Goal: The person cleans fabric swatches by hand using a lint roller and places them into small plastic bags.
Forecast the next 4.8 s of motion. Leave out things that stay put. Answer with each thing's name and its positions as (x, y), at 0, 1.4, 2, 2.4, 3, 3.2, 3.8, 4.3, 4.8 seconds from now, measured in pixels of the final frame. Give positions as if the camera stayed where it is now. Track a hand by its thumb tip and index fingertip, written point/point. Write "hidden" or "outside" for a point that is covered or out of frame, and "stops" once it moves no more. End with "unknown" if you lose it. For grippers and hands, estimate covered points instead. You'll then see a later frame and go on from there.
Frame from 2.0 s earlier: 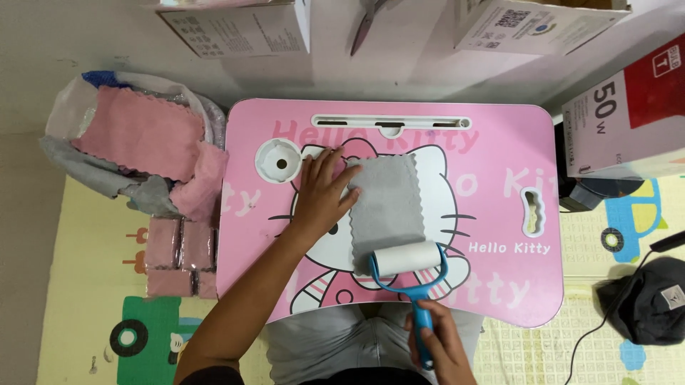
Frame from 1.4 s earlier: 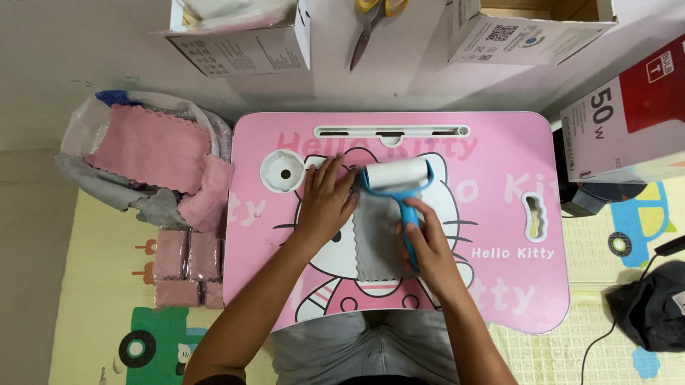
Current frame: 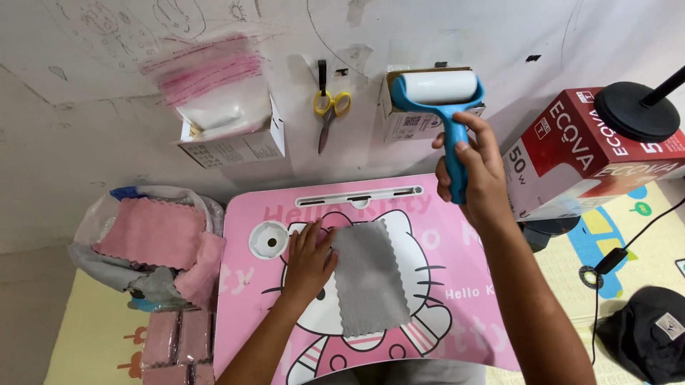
blue lint roller: (442, 107) (455, 138) stops
pink and grey fabric swatch: (368, 277) (364, 270) (360, 253) (361, 261) (366, 269) (365, 269) (365, 267) (365, 268) (369, 261)
left hand: (335, 249)/(337, 229) (331, 233)/(330, 223) (323, 215)/(331, 208) (330, 243)/(335, 239) (335, 292)/(339, 293) (336, 291)/(339, 292) (332, 294)/(334, 293) (343, 295)/(349, 293) (334, 272)/(342, 267)
right hand: (463, 142)/(459, 113) (379, 224)/(378, 216) (389, 207)/(383, 196) (402, 243)/(397, 237) (406, 290)/(401, 285) (405, 289)/(401, 285) (406, 294)/(401, 288) (390, 291)/(383, 290) (374, 305)/(366, 299)

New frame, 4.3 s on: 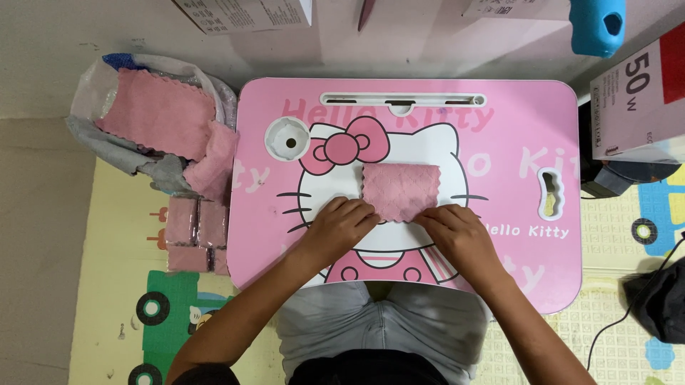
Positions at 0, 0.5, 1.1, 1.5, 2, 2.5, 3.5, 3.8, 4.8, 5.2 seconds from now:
blue lint roller: (597, 21) (597, 21) (597, 21) (597, 21) outside (604, 14) (423, 195) (410, 167) (386, 169) (419, 238)
left hand: (370, 217)/(377, 216) (363, 191)/(374, 186) (367, 177)/(372, 153) (372, 192)/(371, 152) (375, 207)/(372, 155) (376, 205)/(372, 154) (369, 197)/(365, 151) (368, 194)/(363, 150) (342, 162)/(350, 134) (368, 196)/(372, 154)
right hand: (425, 221)/(417, 218) (404, 233)/(396, 226) (376, 237)/(366, 219) (562, 136)/(564, 114) outside (619, 110)/(633, 53) (442, 227)/(434, 206) (429, 199)/(420, 181) (408, 195)/(394, 177) (435, 275)/(429, 255)

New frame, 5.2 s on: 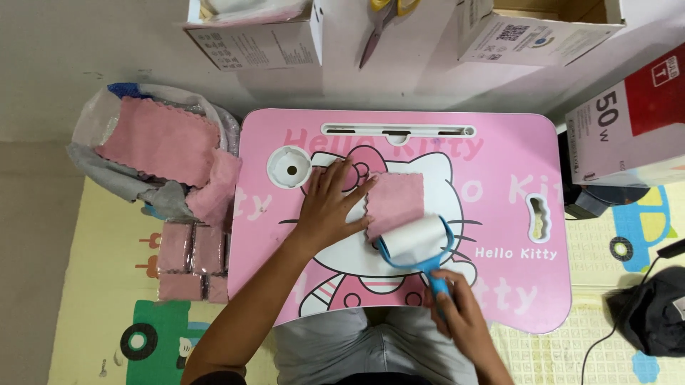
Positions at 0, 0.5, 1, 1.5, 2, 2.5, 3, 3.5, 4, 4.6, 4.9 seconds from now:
blue lint roller: (421, 257) (414, 205) (423, 241) (398, 213) (410, 236) (406, 214) (410, 216) (429, 262) (503, 239) stops
pink and grey fabric swatch: (395, 203) (392, 211) (392, 203) (390, 210) (389, 200) (389, 210) (390, 212) (393, 205) (391, 221) (424, 202) (397, 206)
left hand: (370, 216)/(374, 176) (373, 233)/(368, 180) (374, 239)/(367, 177) (374, 247)/(361, 172) (372, 228)/(369, 179) (375, 244)/(368, 178) (375, 243)/(364, 178) (381, 216)/(389, 184) (408, 208)/(413, 203) (407, 201)/(407, 195) (348, 217)/(352, 214)
right hand: (440, 293)/(432, 273) (418, 238)/(418, 217) (437, 278)/(431, 259) (432, 239)/(414, 225) (436, 270)/(423, 250) (416, 249)/(412, 231) (423, 252)/(418, 233) (454, 300)/(447, 280) (506, 282)/(512, 264) stops

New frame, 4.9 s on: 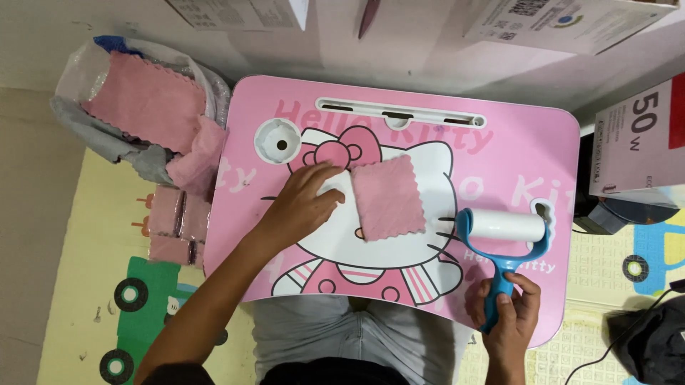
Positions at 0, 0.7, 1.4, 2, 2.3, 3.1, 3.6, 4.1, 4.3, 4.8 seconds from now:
blue lint roller: (504, 248) (408, 236) (403, 245) (394, 200) (398, 203) (370, 195) (405, 245) (400, 211) (399, 186) (411, 260)
left hand: (334, 204)/(338, 200) (341, 202)/(348, 177) (341, 207)/(354, 183) (338, 200)/(344, 175) (337, 199)/(344, 171) (324, 189)/(337, 163) (334, 196)/(351, 178) (333, 201)/(349, 173) stops
right hand: (499, 294)/(508, 276) (425, 272)/(418, 256) (415, 287)/(411, 268) (393, 239)/(394, 220) (401, 245)/(400, 224) (399, 224)/(384, 212) (430, 282)/(419, 262) (398, 250)/(401, 230) (396, 222)/(399, 203) (424, 303)/(420, 282)

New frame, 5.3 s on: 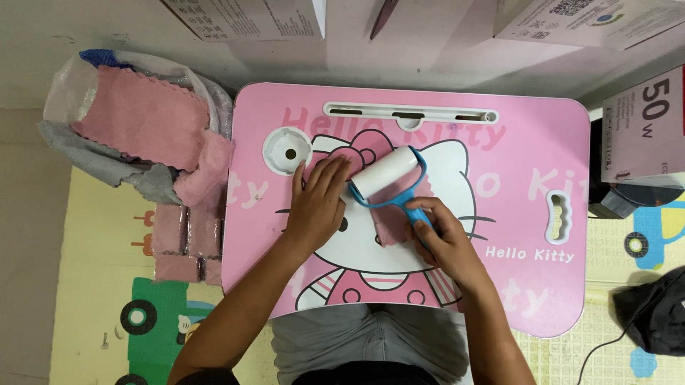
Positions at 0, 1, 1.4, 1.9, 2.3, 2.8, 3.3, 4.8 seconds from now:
blue lint roller: (394, 189) (417, 193) (424, 236) (482, 229) outside outside outside outside
pink and grey fabric swatch: (396, 204) (402, 204) (403, 191) (406, 196) (416, 197) (416, 197) (416, 197) (403, 169)
left hand: (340, 194)/(357, 164) (349, 201)/(367, 172) (349, 199)/(368, 170) (352, 198)/(371, 167) (357, 191)/(377, 168) (355, 196)/(373, 167) (363, 183)/(367, 160) (377, 154)/(381, 138)
right hand: (419, 223)/(407, 206) (422, 230)/(421, 211) (432, 278)/(429, 263) (490, 286)/(494, 266) (640, 119)/(669, 69) (681, 9)/outside (660, 74)/(672, 60) (429, 153)/(436, 138)

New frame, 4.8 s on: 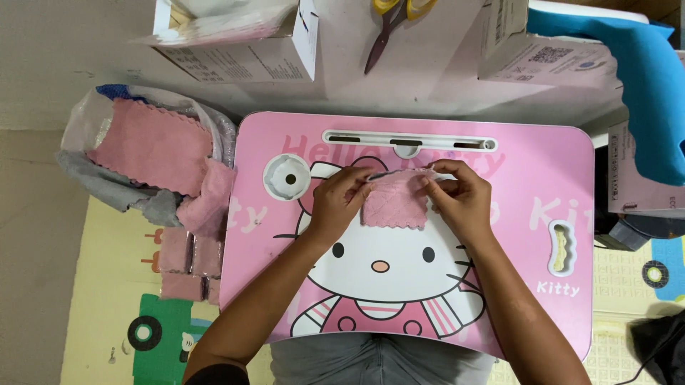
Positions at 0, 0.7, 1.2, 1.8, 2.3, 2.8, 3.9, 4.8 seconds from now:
blue lint roller: (632, 59) (632, 59) (632, 59) (632, 59) (632, 59) (632, 59) (636, 47) (441, 268)
pink and grey fabric swatch: (396, 199) (400, 187) (403, 188) (401, 188) (400, 185) (388, 196) (403, 220) (399, 219)
left hand: (373, 182)/(376, 168) (372, 188)/(380, 181) (377, 198)/(382, 196) (377, 211)/(378, 205) (373, 193)/(374, 190) (367, 184)/(375, 178) (379, 205)/(377, 187) (379, 209)/(374, 191)
right hand: (424, 182)/(431, 167) (427, 190)/(427, 181) (428, 200)/(427, 197) (428, 203)/(426, 197) (414, 206)/(419, 207) (385, 250)/(386, 240) outside (462, 312)/(454, 288)

